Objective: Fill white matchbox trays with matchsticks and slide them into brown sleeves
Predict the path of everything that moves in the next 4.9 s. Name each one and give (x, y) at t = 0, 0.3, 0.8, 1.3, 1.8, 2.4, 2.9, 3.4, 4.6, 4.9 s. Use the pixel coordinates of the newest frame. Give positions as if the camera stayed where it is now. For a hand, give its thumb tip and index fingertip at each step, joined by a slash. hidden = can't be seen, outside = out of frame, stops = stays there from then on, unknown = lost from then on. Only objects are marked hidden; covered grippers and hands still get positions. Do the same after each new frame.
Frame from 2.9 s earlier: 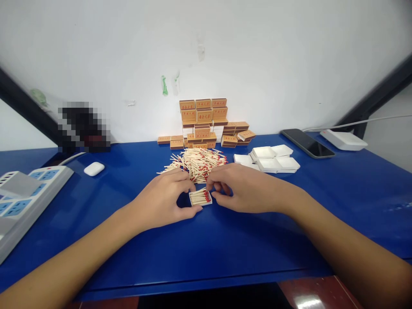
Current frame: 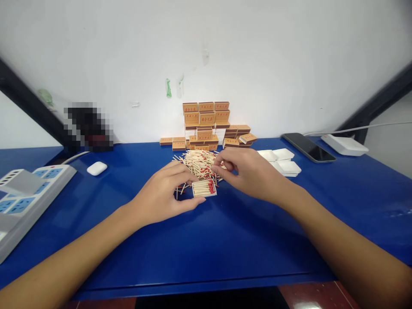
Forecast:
white matchbox tray filled with matches: (204, 188) (203, 195) (204, 197) (204, 199) (204, 199) (204, 199) (204, 199) (205, 198) (208, 156) (207, 156)
brown matchbox sleeve: (248, 138) (248, 138) (248, 138) (248, 138) (202, 165) (195, 171) (195, 170) (191, 167) (187, 157) (187, 157)
left hand: (203, 197)/(200, 184) (203, 204)/(200, 192) (205, 207)/(202, 195) (209, 213)/(204, 191) (200, 187)/(195, 163) (196, 175)/(196, 179) (195, 174)/(196, 169) (190, 176)/(188, 159) (184, 167)/(185, 149) (184, 163)/(184, 147)
right hand: (216, 167)/(220, 171) (216, 167)/(221, 172) (222, 160)/(227, 165) (241, 139)/(256, 142) (198, 169)/(219, 170) (198, 172)/(201, 178) (202, 179)/(193, 167) (212, 208)/(213, 195) (211, 164)/(212, 152) (209, 162)/(211, 151)

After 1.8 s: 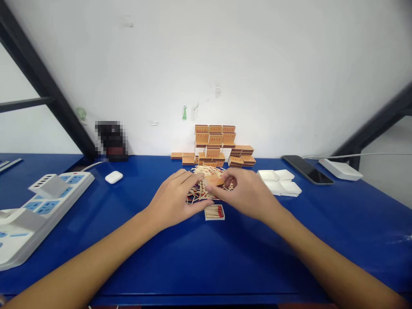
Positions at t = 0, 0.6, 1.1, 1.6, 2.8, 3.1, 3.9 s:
white matchbox tray filled with matches: (214, 212) (214, 212) (214, 212) (215, 212) (220, 173) stops
brown matchbox sleeve: (214, 180) (210, 185) (209, 185) (204, 182) (201, 173) stops
left hand: (211, 200)/(207, 178) (209, 189)/(207, 193) (208, 188)/(207, 184) (202, 190)/(200, 174) (197, 181)/(197, 164) (197, 177)/(196, 163) (196, 172)/(196, 162)
right hand: (210, 184)/(228, 186) (212, 187)/(212, 192) (214, 193)/(205, 182) (222, 222)/(221, 209) (222, 180)/(222, 169) (220, 178)/(221, 168) (219, 177)/(222, 168)

